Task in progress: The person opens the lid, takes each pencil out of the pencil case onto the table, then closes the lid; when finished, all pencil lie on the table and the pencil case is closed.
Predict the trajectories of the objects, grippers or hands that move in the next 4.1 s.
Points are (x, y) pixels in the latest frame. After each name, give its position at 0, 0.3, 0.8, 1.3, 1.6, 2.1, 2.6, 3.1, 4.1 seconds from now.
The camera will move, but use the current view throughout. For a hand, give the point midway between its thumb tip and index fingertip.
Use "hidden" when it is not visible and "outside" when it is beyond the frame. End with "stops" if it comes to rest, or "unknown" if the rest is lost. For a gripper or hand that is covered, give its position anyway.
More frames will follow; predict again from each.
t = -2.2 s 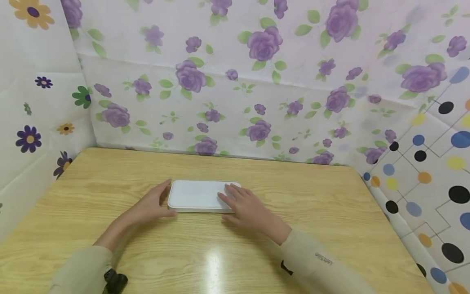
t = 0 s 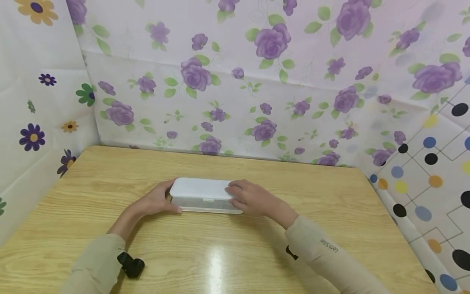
white pencil case lid: (206, 189) (210, 176) (212, 168) stops
right hand: (225, 194) (230, 177) (242, 159) (241, 156) (241, 159) (240, 160) (248, 158) (233, 179) (216, 190)

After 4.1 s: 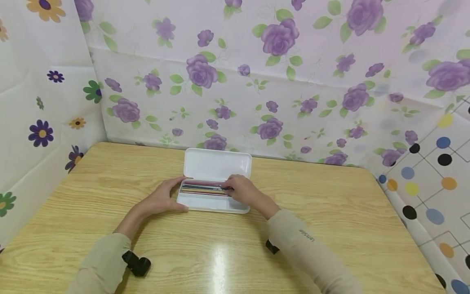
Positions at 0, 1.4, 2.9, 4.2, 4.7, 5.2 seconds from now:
dark blue pencil: (214, 187) (241, 155) (267, 178) stops
right hand: (221, 188) (241, 166) (264, 182) (224, 185) (219, 188) (219, 186)

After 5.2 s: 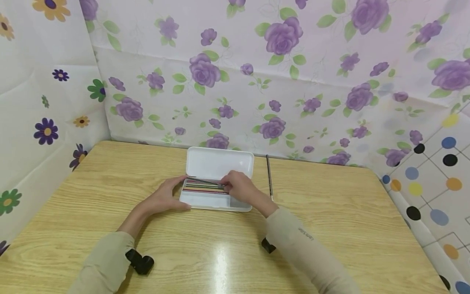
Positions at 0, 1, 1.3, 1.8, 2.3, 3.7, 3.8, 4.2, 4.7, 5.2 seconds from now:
black pencil: (217, 184) (265, 154) (276, 162) (280, 175) stops
right hand: (221, 185) (262, 159) (272, 164) (275, 175) (273, 177) (239, 175) (236, 178) (222, 185) (219, 187) (222, 183)

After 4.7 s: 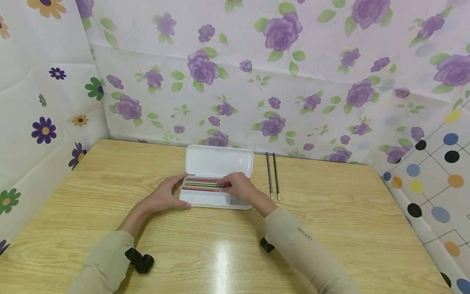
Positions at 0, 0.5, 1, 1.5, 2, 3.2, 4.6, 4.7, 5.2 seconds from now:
yellow pencil: (216, 188) (217, 180) (229, 164) (254, 156) (281, 166) (284, 177) stops
right hand: (218, 185) (221, 181) (229, 169) (252, 159) (277, 166) (280, 173) (219, 189) stops

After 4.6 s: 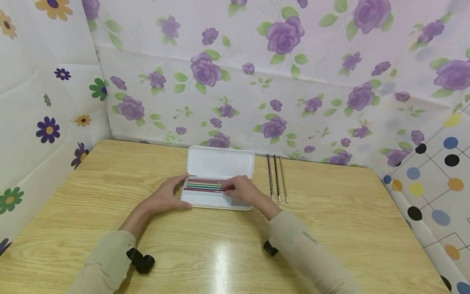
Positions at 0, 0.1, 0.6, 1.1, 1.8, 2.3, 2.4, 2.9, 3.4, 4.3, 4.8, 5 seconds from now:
red pencil: (217, 192) (217, 192) (218, 192) (221, 178) (259, 160) (285, 171) (289, 173) (292, 179) (292, 179) (298, 180) stops
right hand: (221, 190) (220, 190) (221, 191) (224, 182) (255, 163) (280, 169) (284, 172) (287, 178) (288, 173) (237, 178) (226, 184) (225, 185)

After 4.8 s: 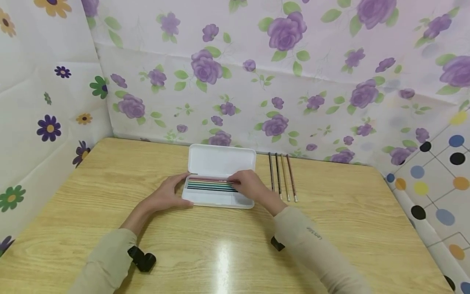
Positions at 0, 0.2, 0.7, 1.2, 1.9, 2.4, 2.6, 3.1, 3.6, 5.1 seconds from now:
red pencil: (220, 180) (220, 181) (220, 185) (225, 169) (264, 157) (291, 169) (297, 173) (299, 178) stops
right hand: (227, 182) (225, 183) (225, 184) (228, 175) (262, 163) (287, 170) (292, 174) (294, 179) (294, 175) (229, 183)

